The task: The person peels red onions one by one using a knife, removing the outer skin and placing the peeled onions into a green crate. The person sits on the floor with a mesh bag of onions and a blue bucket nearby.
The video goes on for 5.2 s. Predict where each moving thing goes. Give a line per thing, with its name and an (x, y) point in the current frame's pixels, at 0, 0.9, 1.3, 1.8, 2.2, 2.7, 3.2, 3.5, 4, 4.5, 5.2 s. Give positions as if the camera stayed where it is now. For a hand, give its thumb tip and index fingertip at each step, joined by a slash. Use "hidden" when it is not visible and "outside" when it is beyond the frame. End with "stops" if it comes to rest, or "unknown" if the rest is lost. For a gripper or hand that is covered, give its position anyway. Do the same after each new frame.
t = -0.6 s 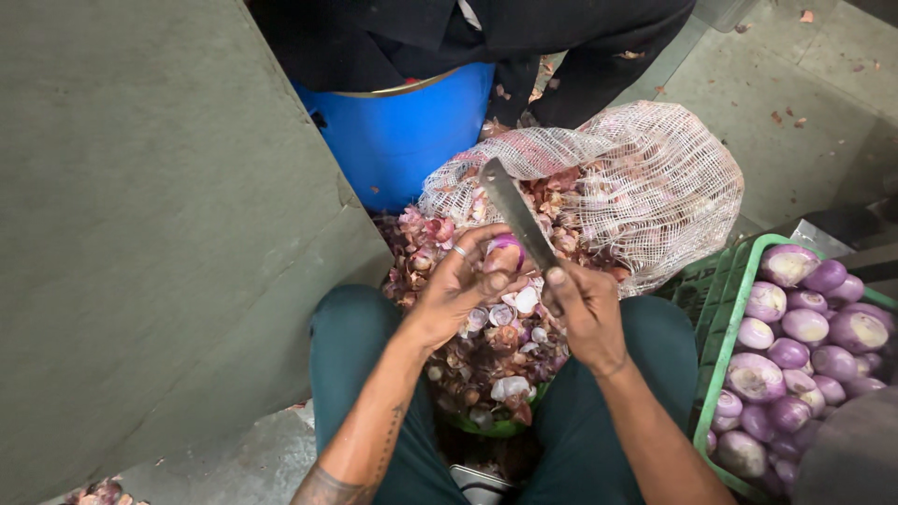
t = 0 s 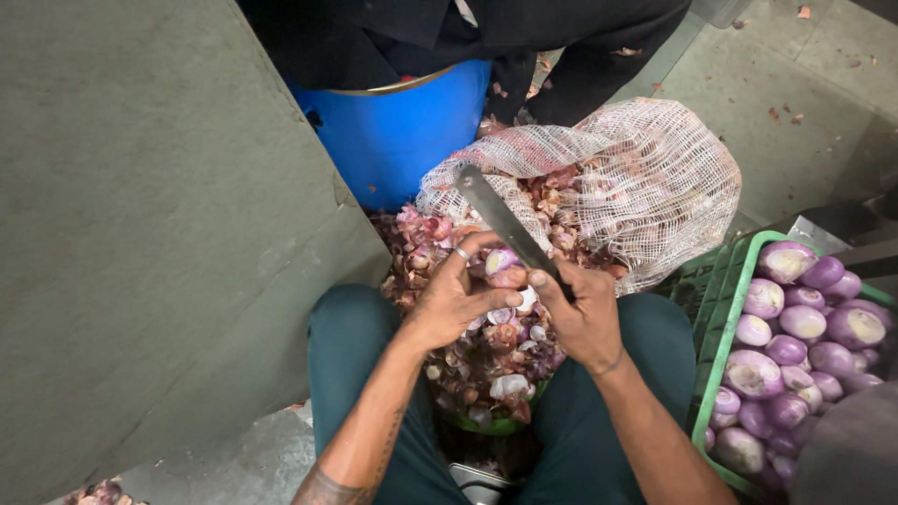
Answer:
long dark-handled knife: (511, 229) (580, 217) (514, 217) (573, 214) (524, 201) (535, 198) (557, 185) (539, 196) (488, 247) (516, 236) (554, 231)
red onion: (505, 268) (485, 240) (503, 259) (491, 246) (507, 260) (493, 265) (512, 269) (498, 269) (496, 290) (482, 264) (483, 242)
left hand: (516, 298)/(504, 239) (486, 272)/(486, 214) (496, 289)/(499, 230) (491, 279)/(482, 228) (495, 284)/(495, 239) (513, 298)/(501, 242) (504, 301)/(509, 238) (477, 258)/(504, 254) (484, 265)/(501, 267) (461, 234)/(499, 245) (447, 229)/(488, 241)
right hand: (533, 273)/(535, 288) (592, 264)/(559, 282) (529, 273)/(545, 277) (576, 263)/(561, 290) (533, 265)/(530, 256) (565, 257)/(550, 268) (540, 271)/(545, 265) (538, 272)/(544, 280) (519, 288)/(542, 302) (539, 275)/(548, 291) (570, 273)/(558, 297)

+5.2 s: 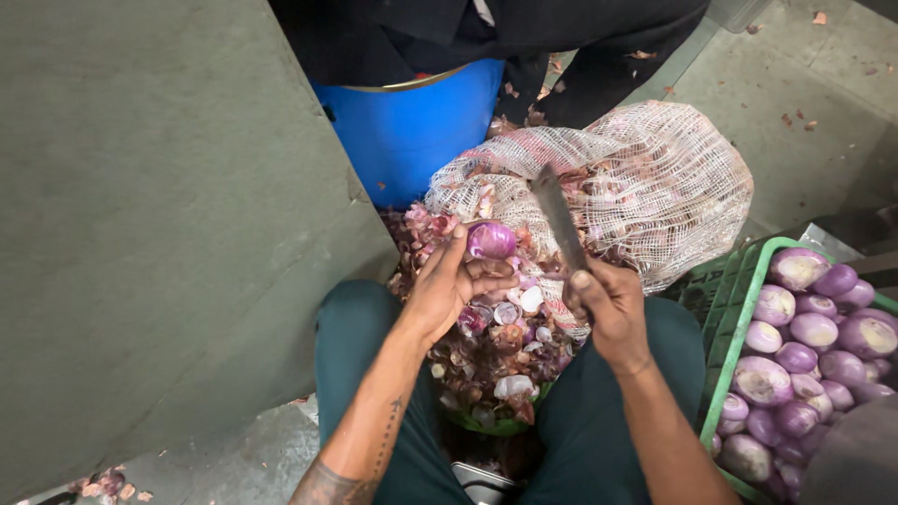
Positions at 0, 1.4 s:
long dark-handled knife: (564, 231) (547, 208)
red onion: (491, 241) (514, 250)
left hand: (456, 228)/(497, 240) (497, 258)/(500, 236)
right hand: (580, 273)/(567, 297) (545, 262)/(547, 265)

